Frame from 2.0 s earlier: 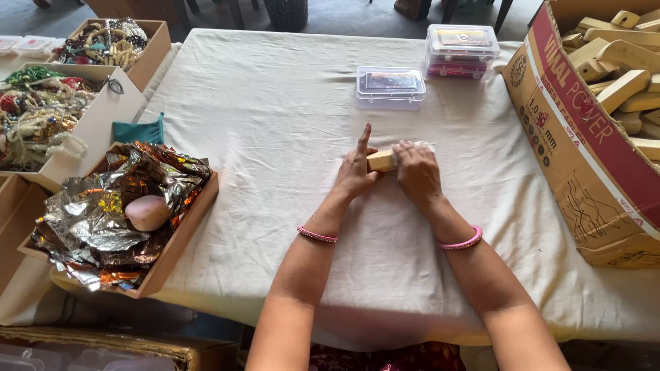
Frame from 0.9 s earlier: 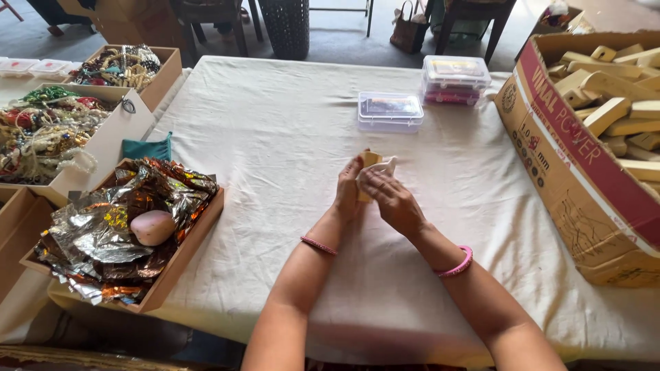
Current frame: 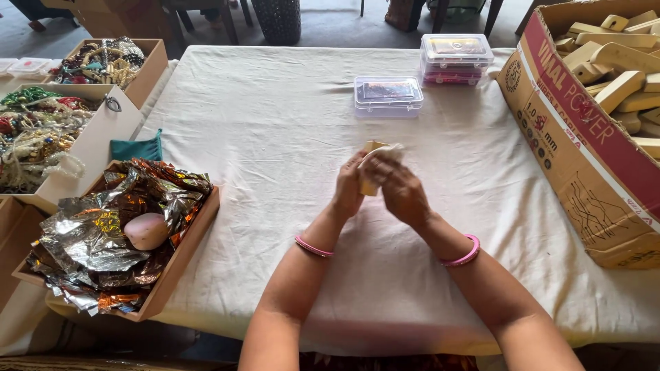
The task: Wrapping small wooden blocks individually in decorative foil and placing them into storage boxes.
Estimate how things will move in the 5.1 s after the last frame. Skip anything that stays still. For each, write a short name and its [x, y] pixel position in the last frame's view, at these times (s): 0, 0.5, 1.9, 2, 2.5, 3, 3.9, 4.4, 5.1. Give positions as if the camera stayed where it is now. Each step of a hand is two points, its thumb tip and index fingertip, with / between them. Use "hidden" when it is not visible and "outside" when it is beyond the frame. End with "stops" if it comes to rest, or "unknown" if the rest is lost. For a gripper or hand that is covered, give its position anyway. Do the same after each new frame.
small wooden block: [369, 175] [384, 161] [366, 179] [376, 171] [377, 180] [367, 178] [384, 163] [360, 152] [364, 170]
white wiping cloth: [384, 155] [394, 156] [381, 148] [391, 145] [391, 163] [388, 150] [397, 151] [365, 162] [387, 140]
left hand: [361, 154]/[375, 148] [387, 171]/[383, 145] [358, 157]/[375, 150] [374, 161]/[375, 143] [375, 195]/[372, 150] [358, 153]/[376, 154] [389, 173]/[389, 148] [344, 150]/[360, 139] [355, 157]/[372, 149]
right hand: [378, 178]/[366, 171] [403, 166]/[391, 151] [367, 189]/[367, 163] [383, 172]/[384, 147] [390, 175]/[385, 168] [380, 176]/[366, 162] [398, 165]/[394, 147] [360, 207]/[358, 171] [364, 189]/[369, 154]

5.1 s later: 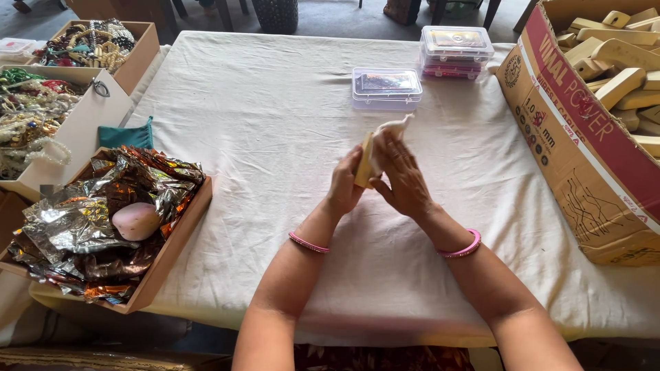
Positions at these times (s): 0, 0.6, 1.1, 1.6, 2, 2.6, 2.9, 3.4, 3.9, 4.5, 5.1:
small wooden block: [365, 163] [388, 162] [357, 157] [362, 157] [369, 178] [351, 145] [386, 171] [386, 164] [384, 158] [373, 160] [377, 171]
white wiping cloth: [390, 133] [399, 140] [377, 154] [377, 140] [391, 136] [360, 161] [399, 150] [400, 141] [395, 172] [389, 157] [385, 158]
left hand: [356, 150]/[373, 141] [395, 176]/[382, 138] [375, 162]/[351, 136] [350, 143]/[368, 140] [366, 153]/[380, 144] [337, 144]/[349, 125] [391, 166]/[394, 145] [393, 172]/[391, 155] [385, 165]/[382, 141] [369, 154]/[364, 134] [372, 176]/[362, 133]
right hand: [365, 181]/[371, 146] [400, 153]/[400, 140] [378, 171]/[374, 157] [363, 185]/[377, 142] [369, 178]/[383, 138] [353, 217]/[347, 172] [392, 158]/[397, 134] [389, 158]/[390, 140] [407, 152]/[385, 156] [379, 164]/[378, 146] [371, 184]/[363, 167]

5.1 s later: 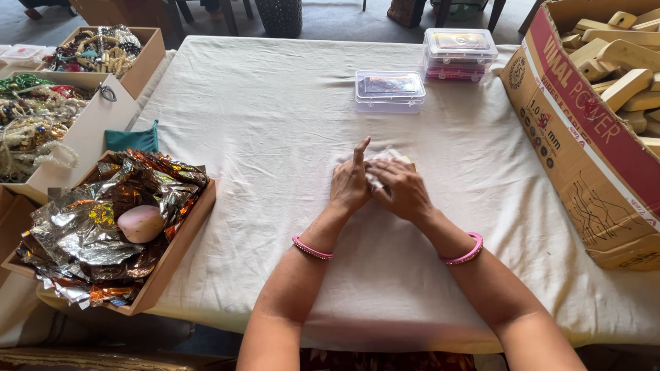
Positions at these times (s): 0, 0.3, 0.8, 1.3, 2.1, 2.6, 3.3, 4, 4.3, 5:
small wooden block: [379, 173] [375, 172] [379, 174] [379, 174] [379, 140] [387, 137] [380, 170] [376, 172] [383, 172] [385, 169]
white wiping cloth: [388, 161] [400, 156] [383, 157] [389, 157] [396, 137] [376, 151] [401, 151] [398, 154] [392, 157] [411, 150]
left hand: [375, 179]/[365, 136] [378, 183]/[365, 135] [377, 183]/[367, 134] [374, 183]/[369, 135] [361, 148]/[374, 151] [360, 153]/[373, 155] [383, 188]/[366, 136] [387, 186]/[365, 134] [379, 184]/[366, 136] [389, 186]/[364, 138]
right hand: [373, 187]/[365, 169] [391, 163]/[394, 155] [374, 187]/[372, 179] [376, 181]/[371, 172] [378, 178]/[392, 136] [362, 203]/[360, 163] [399, 159]/[397, 148] [380, 173]/[376, 166] [376, 178]/[374, 166] [399, 166]/[397, 163]

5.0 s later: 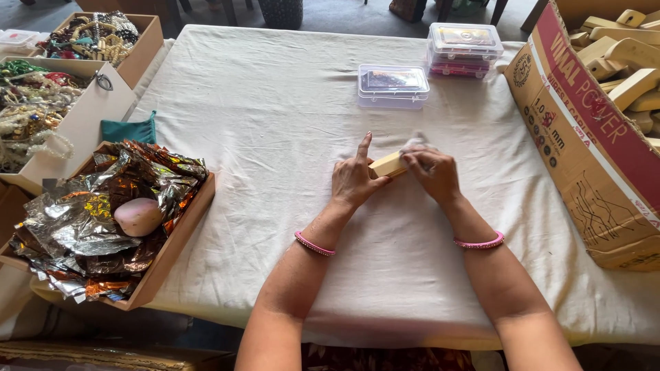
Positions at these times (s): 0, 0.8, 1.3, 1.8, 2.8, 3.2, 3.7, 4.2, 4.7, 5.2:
small wooden block: [388, 165] [385, 168] [388, 165] [384, 129] [372, 133] [379, 134] [393, 154] [381, 159] [381, 168] [379, 166]
white wiping cloth: [415, 146] [419, 147] [419, 146] [382, 144] [376, 151] [384, 146] [421, 148] [405, 165] [401, 154] [391, 153]
left hand: [391, 182]/[367, 133] [390, 186]/[375, 130] [387, 181]/[372, 130] [367, 146]/[371, 129] [353, 142]/[373, 128] [360, 145]/[383, 135] [393, 172]/[380, 138] [375, 177]/[363, 139] [386, 184]/[371, 132] [376, 176]/[364, 132]
right hand: [402, 162]/[400, 159] [391, 163]/[392, 148] [400, 154]/[403, 155] [373, 187]/[384, 146] [364, 212]/[357, 170] [369, 198]/[372, 156] [424, 145]/[418, 134] [411, 158]/[405, 152] [400, 159]/[405, 146] [380, 173]/[381, 160]

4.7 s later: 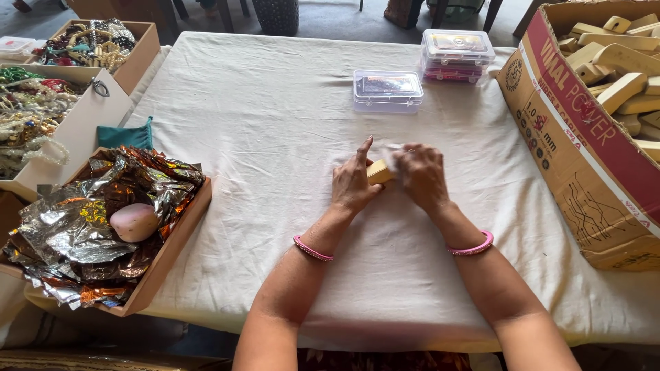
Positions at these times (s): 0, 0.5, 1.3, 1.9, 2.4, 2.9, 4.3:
small wooden block: [378, 172] [376, 171] [384, 164] [383, 167] [380, 165] [362, 147] [377, 176]
white wiping cloth: [398, 159] [388, 157] [395, 152] [388, 149] [385, 148] [349, 154] [392, 159]
left hand: [383, 188]/[368, 136] [373, 181]/[361, 136] [389, 175]/[359, 134] [400, 176]/[395, 154] [392, 171]/[389, 149] [345, 148]/[359, 136] [382, 190]/[366, 137]
right hand: [397, 163]/[401, 151] [378, 178]/[378, 165] [411, 160]/[406, 150] [400, 164]/[391, 160] [402, 163]/[389, 154] [366, 188]/[352, 183] [389, 168]/[389, 161]

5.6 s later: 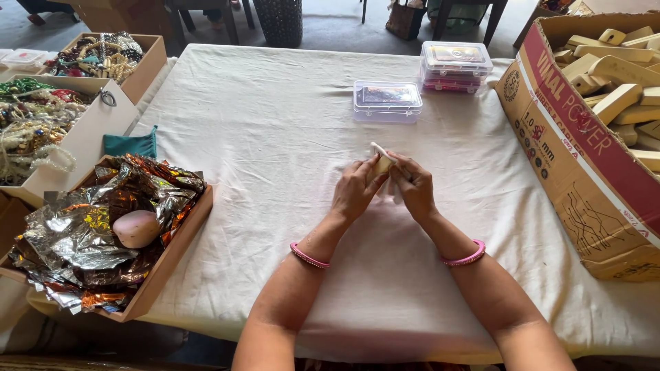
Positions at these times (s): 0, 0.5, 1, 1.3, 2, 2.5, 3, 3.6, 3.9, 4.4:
small wooden block: [383, 165] [370, 178] [347, 158] [364, 176] [384, 166] [381, 165] [340, 151] [380, 170] [369, 165] [372, 176]
white wiping cloth: [388, 165] [387, 160] [358, 165] [374, 152] [386, 149] [383, 150] [342, 163] [365, 142] [376, 158] [386, 153]
left hand: [385, 176]/[375, 154] [372, 190]/[364, 160] [334, 147]/[351, 140] [356, 154]/[375, 145] [388, 175]/[385, 150] [385, 173]/[383, 148] [337, 155]/[340, 139] [383, 175]/[368, 137] [380, 178]/[365, 146] [372, 188]/[359, 145]
right hand: [394, 163]/[389, 153] [388, 175]/[383, 161] [361, 197]/[353, 184] [365, 193]/[380, 149] [396, 166]/[392, 154] [389, 170]/[389, 155] [353, 219]/[348, 179] [385, 172]/[395, 141] [379, 184]/[381, 159] [384, 174]/[386, 158]

